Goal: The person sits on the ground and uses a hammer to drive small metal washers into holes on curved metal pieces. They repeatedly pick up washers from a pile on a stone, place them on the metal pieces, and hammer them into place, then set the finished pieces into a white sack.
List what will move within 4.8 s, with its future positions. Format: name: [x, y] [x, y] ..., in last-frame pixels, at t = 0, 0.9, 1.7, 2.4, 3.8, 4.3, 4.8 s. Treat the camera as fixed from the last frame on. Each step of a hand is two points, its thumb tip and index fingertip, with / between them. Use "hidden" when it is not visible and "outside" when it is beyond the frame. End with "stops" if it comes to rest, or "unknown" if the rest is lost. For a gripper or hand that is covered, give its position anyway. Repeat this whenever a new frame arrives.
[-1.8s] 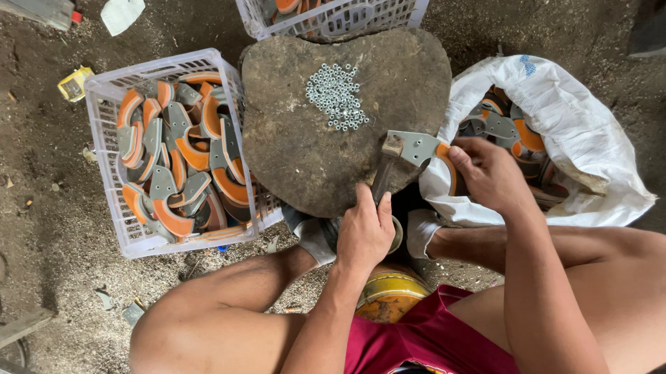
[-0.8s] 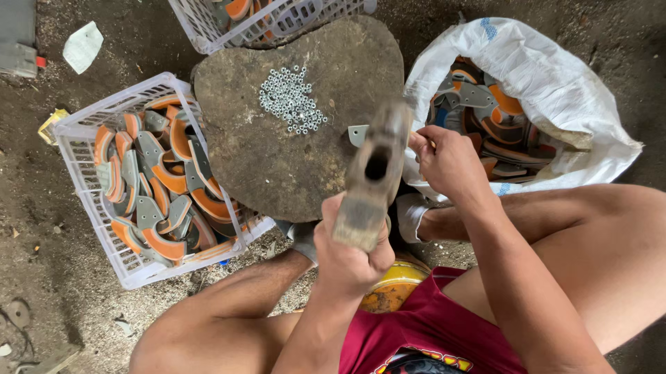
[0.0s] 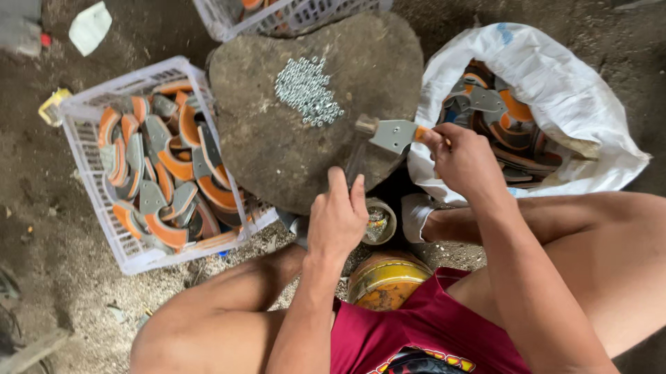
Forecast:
metal hammer: [358, 149] [362, 159] [360, 158] [359, 157] [378, 145] [374, 158] [378, 161]
curved gray and orange metal piece: [403, 135] [391, 143] [391, 136] [392, 136] [411, 134] [409, 136] [405, 137]
left hand: [360, 180]/[345, 182] [366, 186]/[350, 191] [367, 184]/[352, 190] [367, 183]/[352, 190] [382, 196]/[366, 194] [378, 192]/[363, 189] [382, 189]/[365, 188]
right hand: [425, 138]/[431, 140] [343, 116]/[340, 108] [403, 151]/[398, 141] [402, 153]/[395, 145] [420, 137]/[424, 129] [423, 139]/[428, 132] [426, 137]/[431, 129]

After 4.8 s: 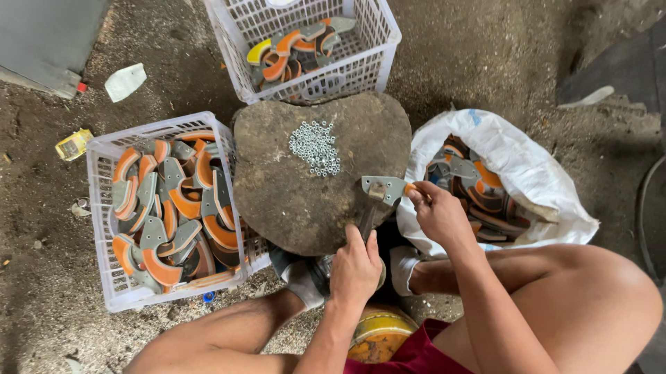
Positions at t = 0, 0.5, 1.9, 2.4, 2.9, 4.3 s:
metal hammer: [370, 209] [373, 210] [345, 196] [371, 210] [372, 214] [373, 216]
curved gray and orange metal piece: [395, 189] [393, 192] [371, 190] [371, 190] [371, 190] [378, 192]
left hand: [374, 233]/[357, 232] [377, 231]/[355, 230] [352, 222]/[332, 221] [373, 235]/[358, 239] [373, 236]/[360, 242] [371, 240]/[358, 247]
right hand: [411, 191]/[415, 185] [395, 184]/[414, 167] [613, 281]/[632, 274] [338, 142]/[335, 134] [339, 142]/[340, 138] [370, 185]/[368, 177]

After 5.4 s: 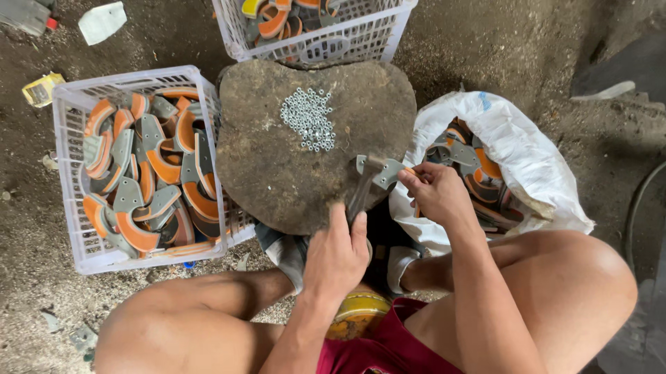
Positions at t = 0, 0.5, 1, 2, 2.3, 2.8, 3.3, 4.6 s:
metal hammer: [363, 187] [359, 172] [356, 178] [347, 209] [341, 208] [345, 209] [342, 207] [354, 184]
curved gray and orange metal piece: [391, 173] [393, 171] [394, 170] [393, 105] hidden hidden hidden hidden
curved gray and orange metal piece: hidden hidden hidden hidden hidden hidden [452, 178] [380, 165]
left hand: [363, 214]/[347, 212] [359, 200]/[343, 198] [359, 200]/[342, 202] [349, 236]/[337, 238] [346, 236]/[328, 229] [347, 234]/[330, 232] [347, 232]/[331, 234] [356, 214]/[333, 206]
right hand: [400, 173]/[406, 180] [401, 172]/[410, 176] [400, 173]/[410, 174] [417, 116]/[413, 117] [461, 76]/[473, 62] [429, 214]/[423, 203] [468, 143]/[451, 154] [388, 161]/[389, 140]

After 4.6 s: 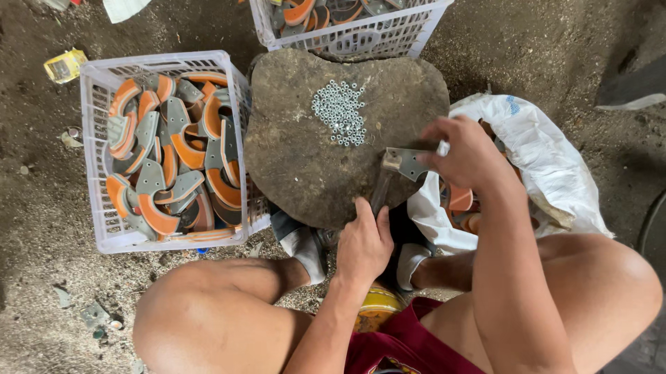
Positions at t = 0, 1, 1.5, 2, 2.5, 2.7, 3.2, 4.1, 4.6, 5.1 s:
curved gray and orange metal piece: [418, 163] [415, 175] [415, 175] [404, 175] [418, 181] [418, 181] [417, 171] [409, 168] [411, 169] [421, 167]
left hand: [385, 211]/[361, 202] [385, 214]/[371, 215] [383, 213]/[366, 210] [383, 211]/[368, 214] [387, 210]/[367, 206] [389, 209]/[370, 207] [390, 208]/[371, 209] [391, 209]/[369, 204] [392, 209]/[373, 210] [396, 207]/[378, 209]
right hand: [421, 159]/[423, 138] [369, 134]/[367, 123] [423, 154]/[425, 147] [418, 167]/[416, 158] [438, 161]/[441, 158] [451, 198]/[460, 196] [458, 172]/[468, 170] [418, 168]/[415, 158] [417, 167]/[413, 156] [432, 174]/[431, 178]

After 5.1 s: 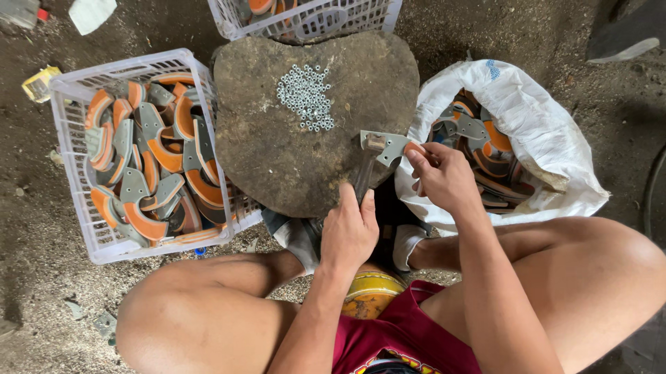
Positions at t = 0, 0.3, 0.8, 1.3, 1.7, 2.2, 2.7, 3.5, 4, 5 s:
metal hammer: [367, 165] [415, 156] [387, 161] [359, 165] [354, 172] [359, 173] [360, 171] [359, 171] [357, 173] [379, 191]
curved gray and orange metal piece: [398, 146] [382, 143] [413, 144] [390, 144] [381, 155] [381, 155] [379, 148] [379, 152] [389, 152] [391, 144]
left hand: [372, 191]/[355, 194] [391, 207]/[374, 193] [387, 195]/[373, 183] [363, 193]/[346, 192] [361, 197]/[346, 199] [361, 198]/[346, 202] [363, 198]/[344, 196] [364, 198]/[346, 198] [363, 197]/[345, 195] [378, 215]/[359, 200]
right hand: [408, 152]/[410, 157] [406, 156]/[415, 152] [410, 149]/[414, 150] [407, 148]/[416, 143] [334, 112]/[325, 106] [334, 108]/[333, 104] [393, 163]/[383, 155] [390, 167]/[381, 161] [407, 157]/[408, 168] [408, 154]/[411, 163]

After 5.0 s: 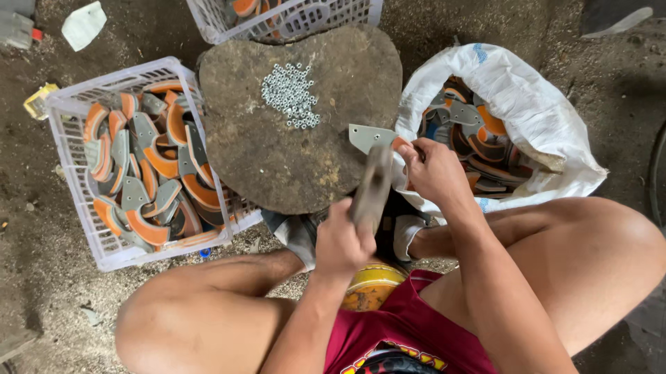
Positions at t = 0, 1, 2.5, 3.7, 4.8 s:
metal hammer: [373, 187] [366, 176] [367, 179] [354, 150] [327, 150]
curved gray and orange metal piece: [382, 139] [343, 146] [343, 146] [388, 143] [386, 142]
left hand: [372, 211]/[353, 197] [365, 201]/[352, 207] [366, 202]/[349, 203] [355, 180]/[337, 174] [335, 179]/[324, 185]
right hand: [402, 149]/[407, 158] [317, 88]/[317, 87] [373, 129]/[373, 114] [402, 147]/[401, 157] [403, 147]/[403, 156]

